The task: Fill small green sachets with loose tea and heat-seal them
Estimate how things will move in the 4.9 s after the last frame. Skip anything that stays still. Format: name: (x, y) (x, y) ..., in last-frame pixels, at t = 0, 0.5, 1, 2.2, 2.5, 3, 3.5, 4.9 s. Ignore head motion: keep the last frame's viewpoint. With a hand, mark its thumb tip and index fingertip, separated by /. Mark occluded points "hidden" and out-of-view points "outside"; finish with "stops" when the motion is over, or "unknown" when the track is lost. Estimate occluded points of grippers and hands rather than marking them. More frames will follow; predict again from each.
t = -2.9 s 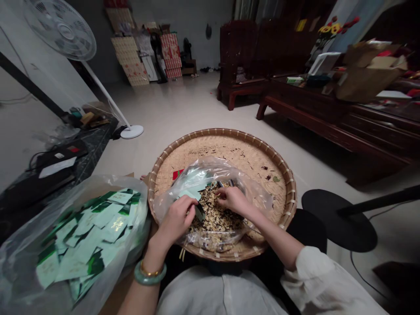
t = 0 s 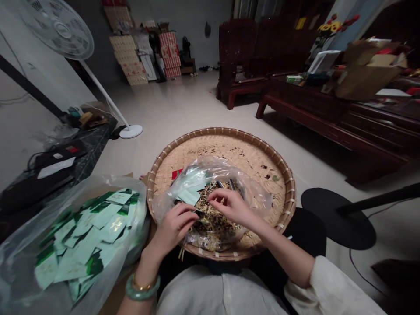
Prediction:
green tea sachet: (198, 214) (199, 210) (204, 209) (203, 217) (202, 216) (200, 220) (204, 217) (209, 215)
left hand: (194, 219)/(200, 219) (203, 218)/(201, 206) (207, 220)/(205, 212) (202, 223)/(203, 216) (202, 222)/(201, 217) (201, 222)/(195, 219) (199, 221)/(199, 218) (206, 218)/(208, 212)
right hand: (209, 206)/(205, 204) (211, 201)/(210, 200) (214, 198)/(212, 203) (212, 216)/(216, 218) (214, 211)/(210, 214) (220, 203)/(214, 202) (212, 214)/(212, 218) (205, 212)/(215, 217)

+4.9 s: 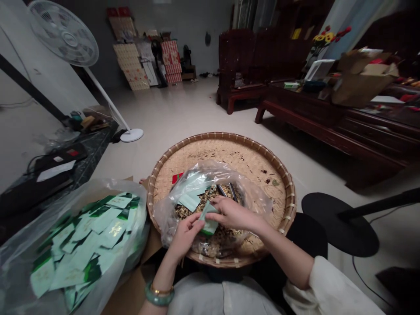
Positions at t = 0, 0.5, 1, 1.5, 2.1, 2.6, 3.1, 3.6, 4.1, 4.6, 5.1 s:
green tea sachet: (209, 220) (209, 219) (205, 216) (204, 235) (203, 216) (195, 222) stops
left hand: (207, 223)/(208, 217) (209, 218)/(209, 215) (211, 227)/(210, 218) (205, 232)/(209, 227) (211, 229)/(208, 220) (203, 224)/(200, 219) (202, 224)/(200, 219) (204, 224)/(202, 219) (202, 224)/(200, 219) stops
right hand: (206, 217)/(215, 222) (207, 213)/(216, 215) (206, 213)/(207, 215) (216, 237)/(205, 233) (216, 204)/(213, 201) (218, 203)/(214, 205) (220, 204)/(215, 205) (222, 204)/(217, 204) (217, 208)/(212, 207) (219, 206)/(216, 205) (220, 205)/(215, 205)

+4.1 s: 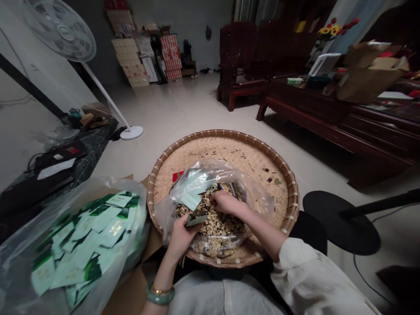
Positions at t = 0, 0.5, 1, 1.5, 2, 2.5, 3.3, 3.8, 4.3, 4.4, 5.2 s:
black handheld heat sealer: (231, 190) (231, 190) (231, 190) (231, 190) (231, 190) (231, 190) (231, 190) (231, 190) (231, 190) (229, 199) (227, 205)
left hand: (203, 224)/(201, 219) (203, 222)/(201, 217) (203, 222)/(201, 215) (203, 222)/(201, 215) (204, 221)/(203, 216) (205, 221)/(205, 217) (202, 222)/(203, 216) (202, 216)/(205, 222) (210, 217)/(209, 214) (209, 215)/(207, 212) (211, 224)/(207, 218)
right hand: (217, 207)/(213, 206) (220, 205)/(217, 205) (221, 204)/(215, 204) (219, 200)/(215, 200) (221, 201)/(216, 200) (210, 211)/(199, 211) (209, 221)/(191, 215) (205, 212)/(207, 214) (219, 196)/(220, 190) (225, 198)/(229, 184) (225, 212)/(220, 201)

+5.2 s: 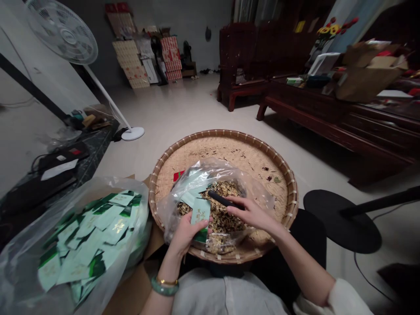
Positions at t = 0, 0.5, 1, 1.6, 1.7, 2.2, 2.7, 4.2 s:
green tea sachet: (200, 219) (204, 228) (203, 226) (204, 226) (205, 228) (204, 228) (203, 228) (79, 259)
black handheld heat sealer: (226, 202) (220, 211) (223, 206) (223, 202) (221, 207) (220, 207) (219, 206) (234, 203)
left hand: (211, 221)/(207, 215) (215, 224)/(213, 223) (204, 212)/(211, 219) (206, 213)/(212, 222) (206, 213)/(212, 222) (206, 212)/(213, 221) (205, 212)/(210, 221) (130, 227)/(151, 198)
right hand: (224, 209)/(220, 199) (219, 217)/(214, 215) (222, 213)/(218, 207) (221, 210)/(218, 207) (221, 213)/(217, 208) (219, 214)/(216, 212) (220, 211)/(217, 209) (194, 203)/(195, 198)

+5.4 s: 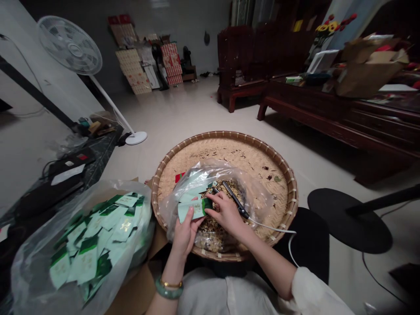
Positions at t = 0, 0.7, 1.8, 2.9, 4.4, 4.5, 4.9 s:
green tea sachet: (192, 210) (202, 202) (214, 244) (211, 226) (212, 215) (213, 214) (208, 215)
green tea sachet: (195, 201) (198, 193) (205, 193) stops
left hand: (194, 206)/(193, 199) (185, 201)/(181, 198) (214, 237)/(218, 237) (210, 228)/(214, 221) (208, 222)/(209, 203) (206, 221)/(211, 203) (203, 222)/(206, 206)
right hand: (207, 210)/(205, 195) (206, 204)/(208, 207) (216, 230)/(210, 217) (223, 220)/(218, 221) (210, 209)/(210, 221) (212, 208)/(210, 219) (211, 205)/(209, 215)

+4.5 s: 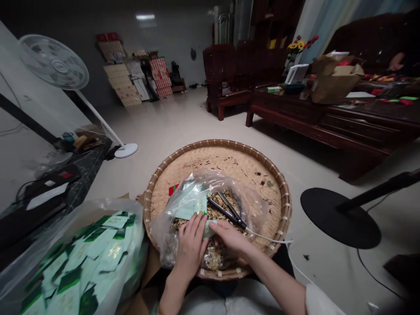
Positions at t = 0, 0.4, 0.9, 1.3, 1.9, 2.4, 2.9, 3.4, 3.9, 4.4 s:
green tea sachet: (209, 228) (205, 230) (191, 225) (188, 224) (187, 225) (185, 227) (186, 226) (188, 225) stops
left hand: (203, 237)/(207, 217) (200, 238)/(202, 220) (196, 229)/(186, 220) (194, 229)/(185, 219) (194, 230)/(184, 220) (192, 232)/(182, 220) (193, 232)/(183, 220) (195, 231)/(185, 219) stops
right hand: (208, 223)/(207, 235) (207, 219)/(206, 230) (190, 207)/(183, 201) (206, 221)/(200, 208) (206, 216)/(199, 206) (213, 217)/(205, 205) (203, 234)/(197, 210) (211, 213)/(202, 206) (206, 225)/(200, 212) (209, 211)/(207, 205)

